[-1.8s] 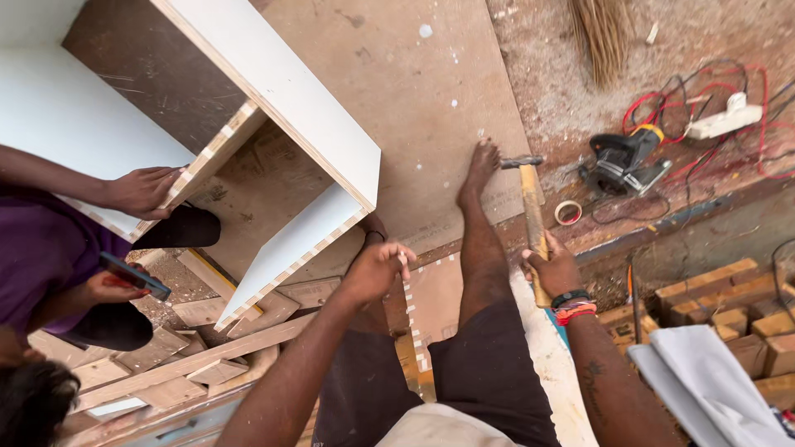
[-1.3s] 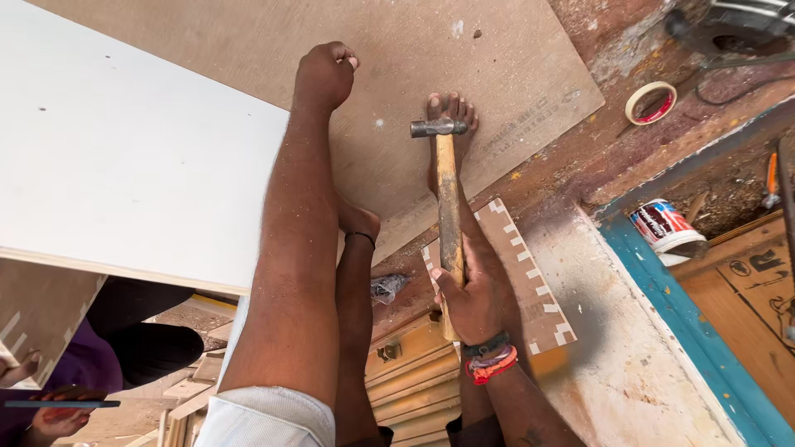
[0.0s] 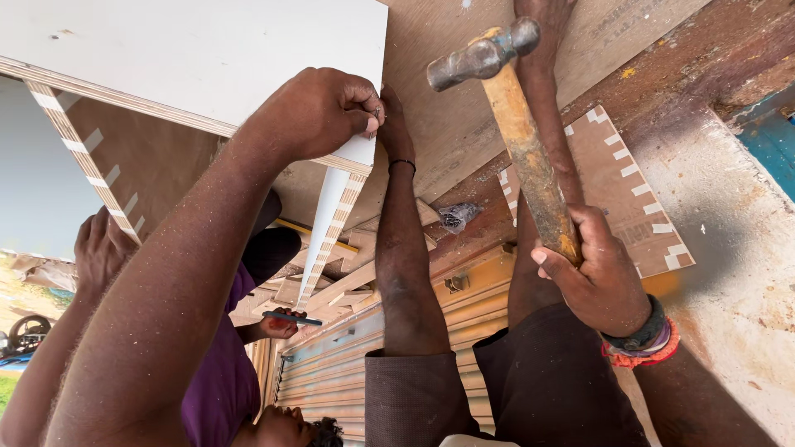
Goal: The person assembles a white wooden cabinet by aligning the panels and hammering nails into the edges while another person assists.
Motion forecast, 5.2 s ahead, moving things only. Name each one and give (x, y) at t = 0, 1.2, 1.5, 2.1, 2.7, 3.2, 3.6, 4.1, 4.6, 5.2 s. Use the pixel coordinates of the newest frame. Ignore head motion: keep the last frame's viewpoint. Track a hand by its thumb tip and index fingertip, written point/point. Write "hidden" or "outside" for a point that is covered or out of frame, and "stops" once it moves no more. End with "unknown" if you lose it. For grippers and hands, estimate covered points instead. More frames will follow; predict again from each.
wooden-handled hammer: (522, 139) (474, 139) (475, 134) (505, 134) (468, 128) (594, 51) (619, 27) (511, 122) (489, 117) (502, 126)
left hand: (376, 120)/(375, 120) (375, 127)/(372, 126) (375, 125)/(373, 122) (380, 171)/(324, 138) (372, 165)/(334, 143) (368, 168)/(339, 143) (372, 171)/(342, 144) stops
right hand: (536, 248)/(554, 209) (543, 238)/(540, 165) (542, 232)/(540, 154) (546, 243)/(566, 168) (532, 229)/(530, 152) (584, 187)/(623, 100) (604, 169)/(647, 71) (544, 227)/(562, 153) (537, 229)/(554, 149) (540, 233)/(551, 164)

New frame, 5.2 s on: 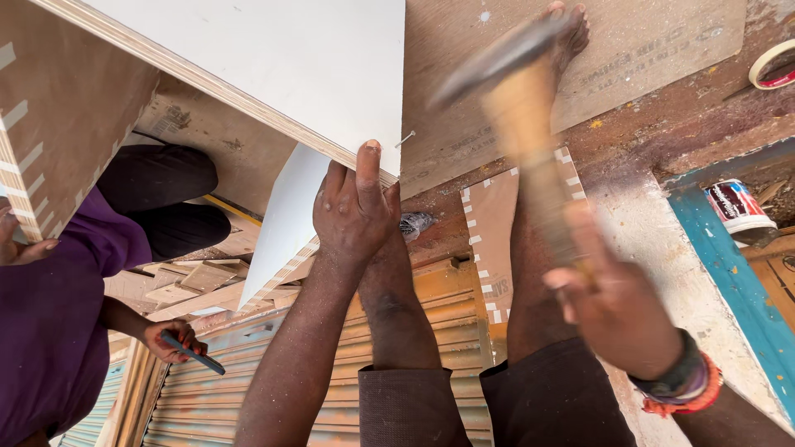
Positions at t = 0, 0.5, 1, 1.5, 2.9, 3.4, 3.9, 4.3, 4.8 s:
wooden-handled hammer: (534, 159) (601, 138) (711, 137) (678, 153) (528, 189) (452, 238) (432, 260) (419, 262) (405, 277)
dark smartphone: (193, 354) (193, 354) (193, 354) (193, 354) (193, 354) (193, 354) (193, 354) (193, 354) outside
left hand: (388, 181)/(369, 147) (386, 171)/(363, 141) (388, 185)/(362, 153) (398, 176)/(360, 140) (426, 316)/(423, 307) (408, 331)/(415, 309) (432, 307)/(442, 288) (342, 375)/(349, 348) outside/(258, 434)
right hand: (558, 274)/(576, 206) (599, 256)/(648, 176) (629, 248)/(719, 179) (651, 262)/(700, 177) (535, 299)/(516, 225) (472, 325)/(404, 274) (435, 332)/(408, 291) (417, 326)/(391, 286) (400, 339)/(383, 297)

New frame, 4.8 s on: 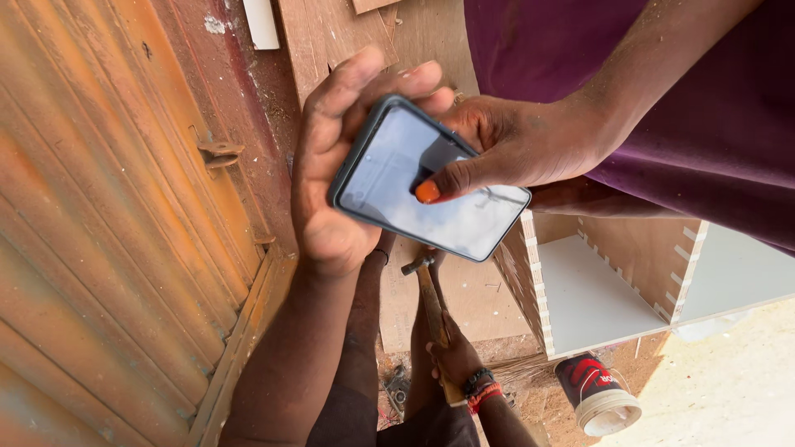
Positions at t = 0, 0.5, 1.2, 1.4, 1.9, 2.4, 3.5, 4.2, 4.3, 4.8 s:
wooden-handled hammer: (434, 310) hidden hidden hidden (443, 249) stops
dark smartphone: (429, 180) (361, 256) (355, 306) (368, 313) (285, 261) outside (712, 421) (699, 415) (698, 415) (721, 419)
left hand: (309, 258)/(364, 53) (127, 241)/(299, 134) (179, 301)/(334, 205) (214, 298)/(349, 201) (69, 210)/(211, 160) outside/(566, 412) outside/(753, 360) outside/(765, 363) outside/(763, 359) outside/(776, 361)
right hand: (431, 346)/(447, 311) (424, 264)/(430, 236) (434, 287)/(438, 273) (430, 299)/(438, 288) (450, 308)/(448, 290) (525, 441)/(505, 424) (661, 442)/(640, 405) outside/(660, 401) outside/(654, 399) outside/(673, 405)

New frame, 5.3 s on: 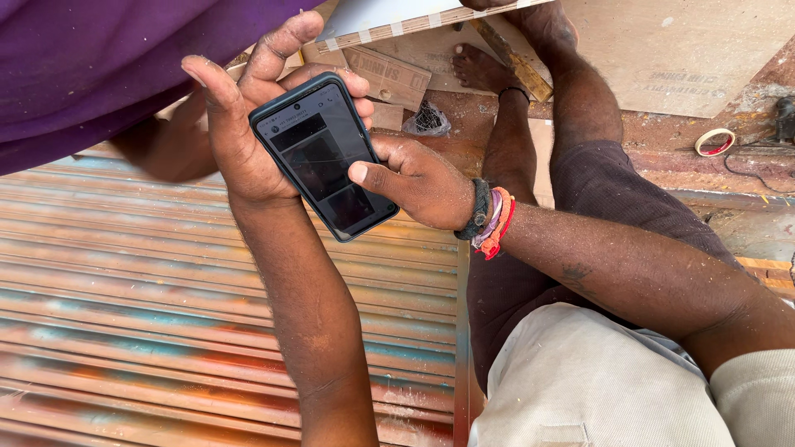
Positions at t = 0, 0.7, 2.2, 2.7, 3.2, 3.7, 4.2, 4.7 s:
dark smartphone: (325, 156) (310, 154) (173, 224) hidden hidden hidden hidden hidden
left hand: (184, 74)/(308, 35) (164, 58)/(287, 21) (90, 127)/(125, 69) unknown
right hand: (354, 169)/(339, 174) (356, 194)/(328, 151) (513, 101)/(507, 79) (517, 85)/(522, 73) (561, 66)/(557, 52) (528, 73)/(529, 49) (497, 49)/(511, 28) (526, 69)/(535, 47)

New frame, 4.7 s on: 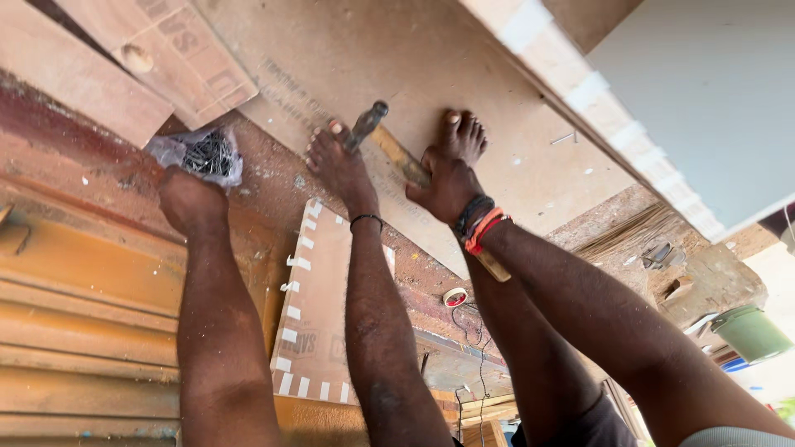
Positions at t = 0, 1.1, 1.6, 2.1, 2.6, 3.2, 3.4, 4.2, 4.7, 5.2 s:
wooden-handled hammer: (410, 168) (681, 358) (749, 326) (769, 325) (747, 326) (776, 372) (779, 319) (734, 311) (663, 327) (620, 314)
left hand: (204, 182)/(188, 176) (794, 297)/outside (667, 228)/(696, 210) (668, 219)/(691, 202) (673, 218)/(696, 203) (675, 218)/(695, 206) (671, 218)/(691, 204) (659, 217)/(687, 200) (644, 225)/(649, 196) (665, 228)/(674, 212)
right hand: (411, 185)/(433, 167) (606, 359)/(615, 333) (682, 367)/(653, 323) (688, 364)/(661, 326) (669, 359)/(636, 332) (710, 373)/(659, 347) (700, 358)/(656, 314) (654, 350)/(633, 308) (592, 344)/(581, 315) (578, 322)/(554, 295)

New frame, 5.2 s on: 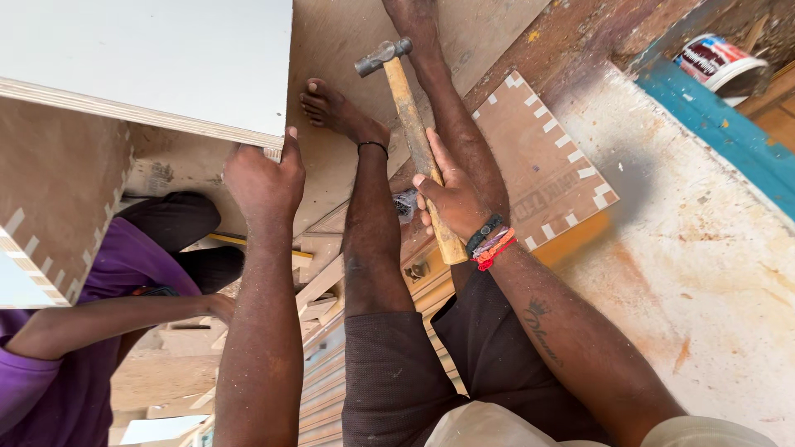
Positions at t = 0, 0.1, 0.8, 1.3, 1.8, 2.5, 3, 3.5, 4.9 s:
wooden-handled hammer: (414, 130) (414, 135) (366, 91) (413, 97) (437, 48) (359, 70) outside outside outside
left hand: (292, 133)/(274, 131) (289, 131)/(273, 132) (286, 129)/(260, 124) (272, 142)/(266, 152) (201, 139)/(212, 108) outside outside outside outside
right hand: (416, 185)/(430, 133) (416, 187)/(431, 136) (378, 153)/(388, 85) (423, 157)/(431, 90) (435, 108)/(452, 54) (352, 95)/(368, 74) (385, 50)/outside (383, 25)/outside (395, 24)/outside

